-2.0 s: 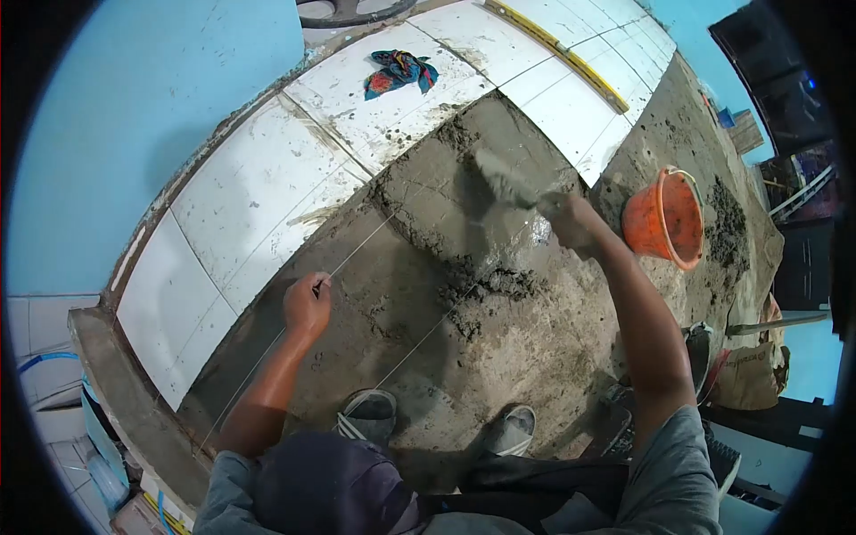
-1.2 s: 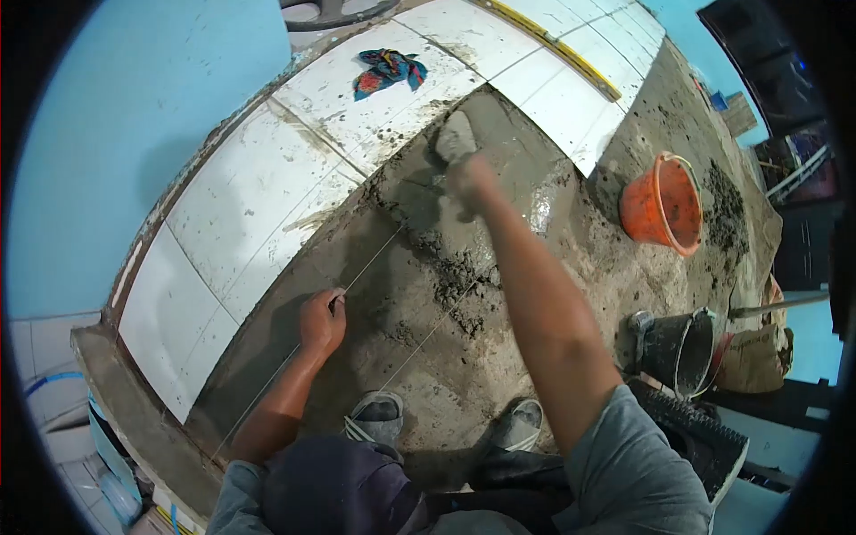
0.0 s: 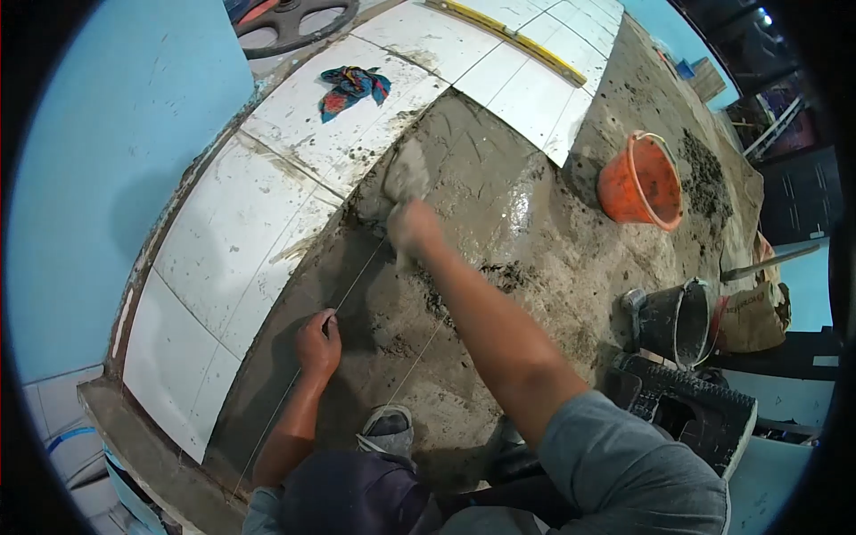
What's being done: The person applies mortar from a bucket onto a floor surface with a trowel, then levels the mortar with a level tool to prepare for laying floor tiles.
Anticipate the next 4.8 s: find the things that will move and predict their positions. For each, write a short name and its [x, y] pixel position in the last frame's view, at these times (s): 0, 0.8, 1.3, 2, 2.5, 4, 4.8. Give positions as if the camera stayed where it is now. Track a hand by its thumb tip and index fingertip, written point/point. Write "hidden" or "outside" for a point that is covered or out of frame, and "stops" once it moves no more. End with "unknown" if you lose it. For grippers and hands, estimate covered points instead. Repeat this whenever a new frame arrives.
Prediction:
mortar trowel: [407, 185] [387, 190] [453, 158] [470, 142] [421, 166] [515, 275] [554, 315]
white guide string: [334, 312] [332, 318] [333, 314] [328, 317] [330, 313] [344, 292] [332, 311]
left hand: [333, 318]/[332, 311] [335, 323]/[335, 319] [332, 324]/[330, 318] [325, 324]/[323, 317] [332, 316]/[330, 310] [357, 314]/[347, 300] [414, 365]/[411, 350]
right hand: [393, 222]/[400, 221] [360, 223]/[371, 223] [436, 182]/[448, 190] [488, 167]/[486, 165] [413, 200]/[420, 202] [500, 297]/[501, 288] [583, 354]/[576, 330]

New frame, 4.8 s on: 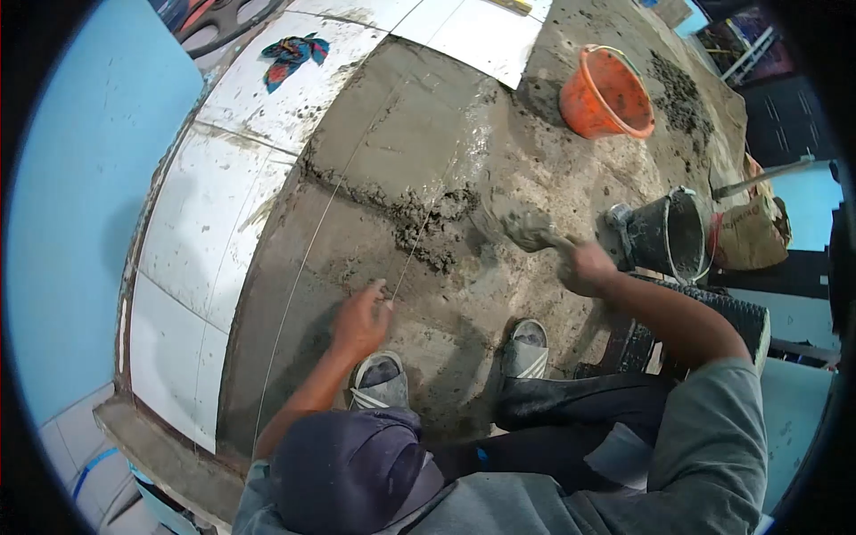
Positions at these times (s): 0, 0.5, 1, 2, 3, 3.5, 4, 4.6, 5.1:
mortar trowel: [527, 230] [526, 243] [525, 230] [535, 238] [475, 216] [465, 218] [476, 197] [424, 250] [430, 227]
white guide string: [400, 278] [399, 308] [396, 302] [392, 302] [392, 305] stops
left hand: [386, 301]/[382, 286] [390, 325]/[391, 318] [387, 316]/[388, 314] [386, 316]/[385, 313] [386, 318]/[387, 317] stops
right hand: [565, 268]/[554, 244] [553, 283]/[554, 269] [557, 262]/[551, 247] [562, 265]/[562, 253] [512, 234]/[516, 228] [506, 234]/[509, 220] [517, 205]/[510, 192] [468, 291]/[463, 270] [465, 271]/[460, 261]

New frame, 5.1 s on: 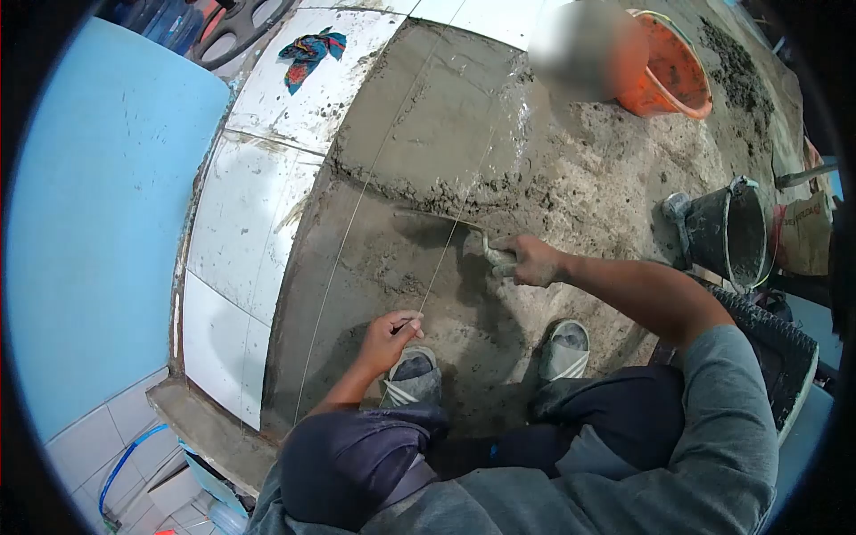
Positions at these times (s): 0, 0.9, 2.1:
mortar trowel: [460, 226] [601, 221] [534, 78]
white guide string: [420, 310] [419, 309] [498, 238]
left hand: [417, 322]/[421, 317] [418, 331]/[417, 321] [377, 533]/[383, 489]
right hand: [496, 274]/[493, 261] [591, 253]/[588, 252] [558, 121]/[559, 111]

